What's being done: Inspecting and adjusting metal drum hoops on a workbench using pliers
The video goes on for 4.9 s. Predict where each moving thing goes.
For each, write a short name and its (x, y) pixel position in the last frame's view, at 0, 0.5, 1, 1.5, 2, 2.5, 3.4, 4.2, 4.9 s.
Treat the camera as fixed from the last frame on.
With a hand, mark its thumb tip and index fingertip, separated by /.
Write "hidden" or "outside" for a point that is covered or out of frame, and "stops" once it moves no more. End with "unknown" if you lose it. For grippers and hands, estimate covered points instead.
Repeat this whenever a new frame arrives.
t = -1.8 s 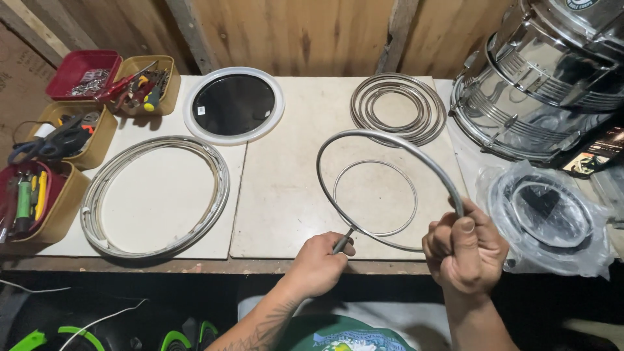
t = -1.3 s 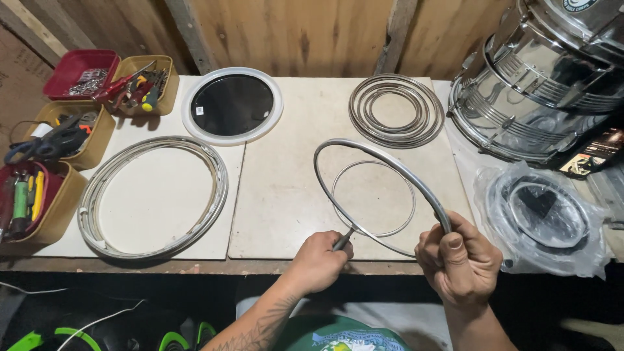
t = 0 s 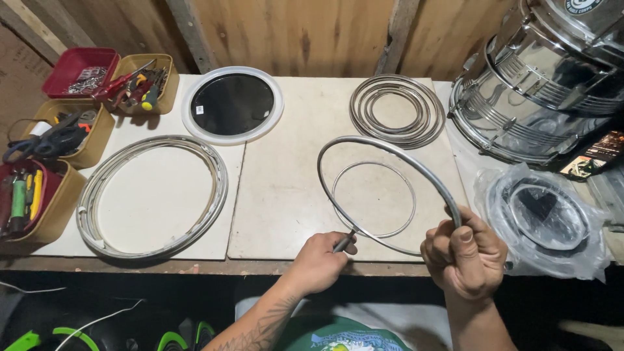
large thin metal hoop: (389, 197) (387, 198) (389, 199) (390, 198) (390, 199) (390, 199) (396, 180) (402, 172) (405, 170)
dark metal pliers: (343, 243) (344, 243) (346, 241) (347, 241) (348, 240) (347, 240) (341, 230) (340, 233) (336, 228)
left hand: (339, 257)/(356, 252) (338, 256)/(353, 255) (342, 257)/(356, 253) (346, 253)/(346, 261) (345, 256)/(353, 259) (347, 249)/(346, 259) (337, 242)/(350, 242) (339, 249)/(347, 230) (338, 249)/(351, 237)
right hand: (459, 235)/(450, 205) (454, 238)/(444, 208) (455, 238)/(444, 208) (454, 237)/(444, 207) (455, 241)/(442, 211) (454, 242)/(444, 211) (470, 215)/(463, 180) (488, 160)/(468, 151) (492, 167)/(481, 154)

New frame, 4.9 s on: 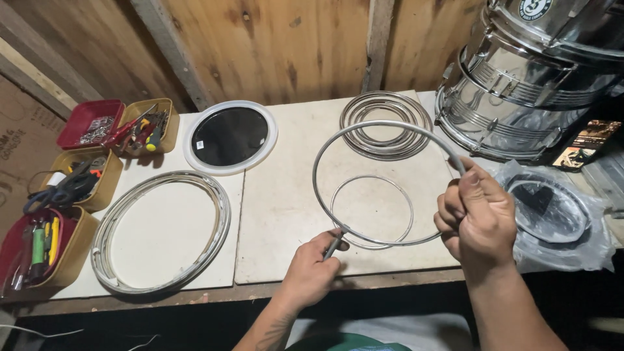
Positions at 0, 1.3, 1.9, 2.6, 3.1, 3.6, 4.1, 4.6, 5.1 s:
right hand: (468, 173)/(457, 161) (463, 179)/(453, 165) (463, 176)/(453, 165) (459, 181)/(449, 169) (460, 180)/(450, 169) (457, 184)/(447, 172) (462, 184)/(452, 170) (460, 185)/(450, 172) (456, 192)/(446, 175)

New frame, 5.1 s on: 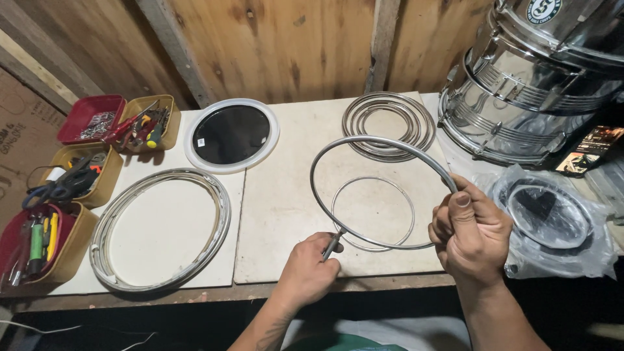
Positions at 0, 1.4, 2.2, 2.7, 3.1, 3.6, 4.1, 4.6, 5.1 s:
left hand: (329, 263)/(341, 254) (327, 259)/(322, 263) (327, 259)/(322, 263) (330, 258)/(331, 262) (331, 262)/(345, 255) (330, 260)/(341, 256) (328, 260)/(337, 257) (329, 260)/(332, 262) (338, 253)/(340, 260)
right hand: (459, 194)/(449, 177) (446, 207)/(437, 186) (446, 203)/(437, 186) (472, 187)/(461, 174) (473, 191)/(463, 176) (461, 205)/(449, 186) (454, 213)/(444, 190) stops

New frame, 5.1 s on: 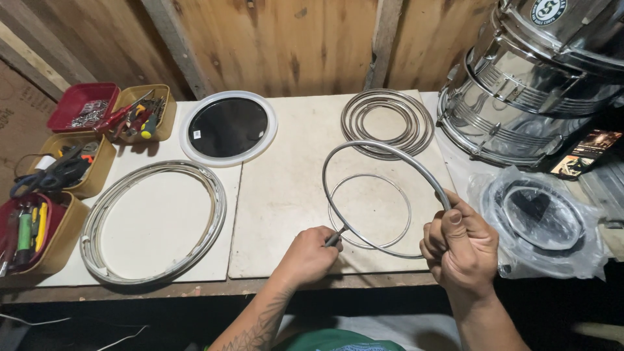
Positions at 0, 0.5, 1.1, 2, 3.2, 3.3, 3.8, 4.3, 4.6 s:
left hand: (334, 249)/(335, 256) (327, 251)/(326, 256) (325, 255)/(321, 258) (329, 253)/(343, 250) (327, 252)/(323, 257) (328, 251)/(324, 257) (329, 254)/(342, 251) (340, 252)/(335, 264) (331, 253)/(330, 261)
right hand: (452, 213)/(441, 192) (444, 221)/(437, 198) (445, 209)/(437, 191) (466, 199)/(455, 183) (453, 208)/(441, 190) (461, 199)/(449, 183) (464, 200)/(454, 183) (455, 209)/(447, 191) (450, 215)/(445, 192)

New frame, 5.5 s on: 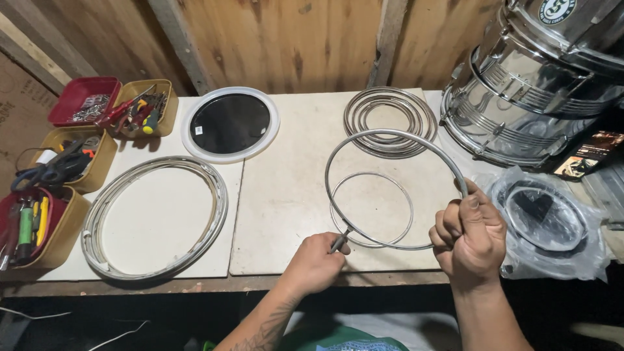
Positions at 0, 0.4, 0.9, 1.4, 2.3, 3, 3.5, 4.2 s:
left hand: (332, 258)/(346, 256) (340, 257)/(338, 265) (335, 254)/(335, 263) (335, 260)/(335, 264) (338, 258)/(348, 261) (336, 259)/(338, 265) (335, 260)/(348, 258) (341, 256)/(336, 265)
right hand: (472, 197)/(463, 180) (461, 206)/(451, 191) (461, 211)/(455, 193) (478, 186)/(465, 171) (464, 201)/(453, 186) (474, 186)/(461, 173) (472, 194)/(460, 180) (462, 201)/(452, 186)

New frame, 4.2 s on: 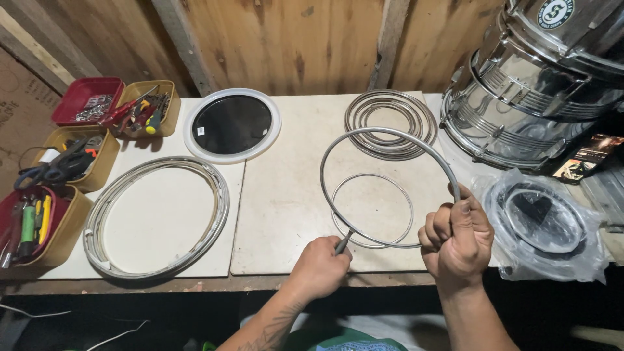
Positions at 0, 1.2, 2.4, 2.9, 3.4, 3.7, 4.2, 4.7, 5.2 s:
left hand: (342, 256)/(337, 265) (330, 254)/(341, 250) (332, 254)/(331, 260) (332, 257)/(346, 251) (334, 256)/(346, 251) (332, 254)/(330, 260) (333, 256)/(341, 260) stops
right hand: (462, 202)/(452, 186) (472, 187)/(448, 198) (471, 177)/(451, 191) (472, 186)/(447, 199) (463, 193)/(440, 205) (457, 201)/(432, 212) (472, 180)/(448, 196) (468, 192)/(442, 202) (457, 200)/(436, 210)

